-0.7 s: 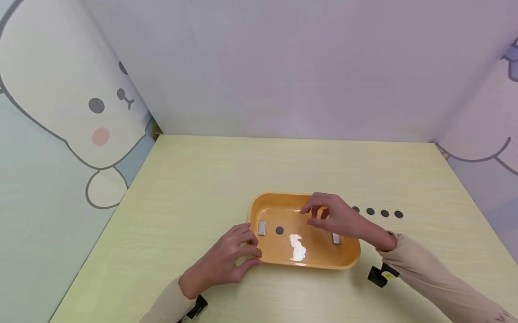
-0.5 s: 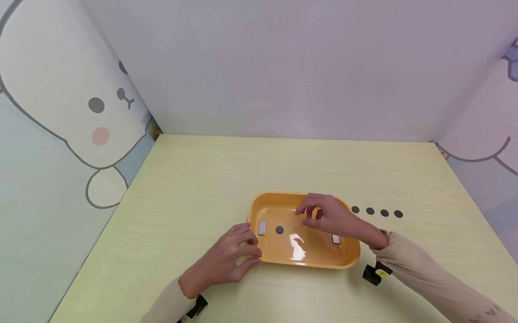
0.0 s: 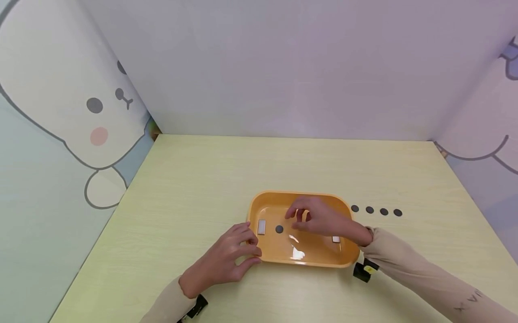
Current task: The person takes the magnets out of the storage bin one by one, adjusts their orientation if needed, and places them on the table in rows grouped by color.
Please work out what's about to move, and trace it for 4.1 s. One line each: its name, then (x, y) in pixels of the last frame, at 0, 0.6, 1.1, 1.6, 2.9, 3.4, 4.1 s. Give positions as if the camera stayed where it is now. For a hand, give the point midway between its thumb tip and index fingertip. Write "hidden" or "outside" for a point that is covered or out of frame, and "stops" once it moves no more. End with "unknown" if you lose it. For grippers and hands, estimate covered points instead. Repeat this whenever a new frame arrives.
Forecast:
black round magnet: (279, 229) (279, 229) (279, 229) (279, 229) (277, 230) (279, 229) (291, 221)
right hand: (291, 225) (285, 227) (279, 226) (276, 229) (277, 234) (278, 233) (292, 225)

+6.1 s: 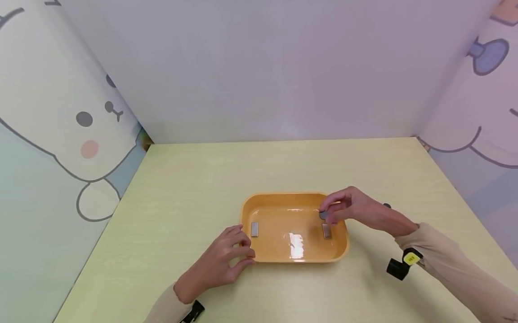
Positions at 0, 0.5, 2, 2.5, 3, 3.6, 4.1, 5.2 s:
black round magnet: (323, 214) (336, 213) (377, 210) (386, 208) (394, 206) (399, 206) stops
right hand: (328, 218) (342, 217) (384, 211) (393, 210) (402, 208) stops

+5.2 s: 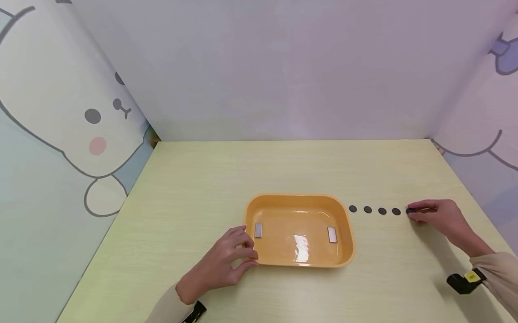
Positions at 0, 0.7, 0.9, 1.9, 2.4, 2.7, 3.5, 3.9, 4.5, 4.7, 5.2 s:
right hand: (414, 213) (413, 213) (414, 211) (396, 205) (384, 207) (375, 209) (346, 216) (335, 222) (329, 233) stops

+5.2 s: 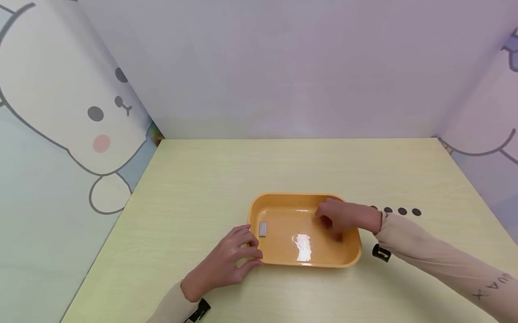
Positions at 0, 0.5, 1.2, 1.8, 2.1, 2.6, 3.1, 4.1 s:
silver rectangular magnet: (338, 235) (337, 235) (334, 233) (324, 230) (322, 232) (318, 228) (321, 223) (336, 223)
right hand: (333, 234) (335, 237) (333, 235) (327, 234) (326, 235) (321, 233) (322, 227) (343, 226)

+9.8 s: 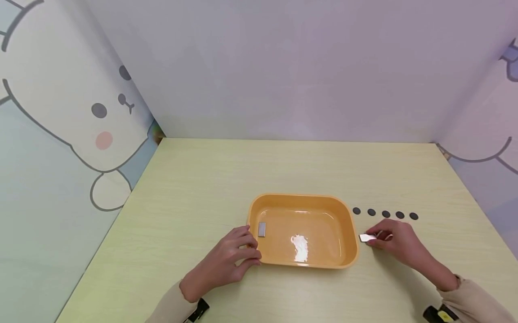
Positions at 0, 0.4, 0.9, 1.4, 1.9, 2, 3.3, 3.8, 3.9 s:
right hand: (371, 241) (369, 240) (369, 240) (371, 233) (372, 225) (372, 224) (336, 220) (319, 217) (318, 216)

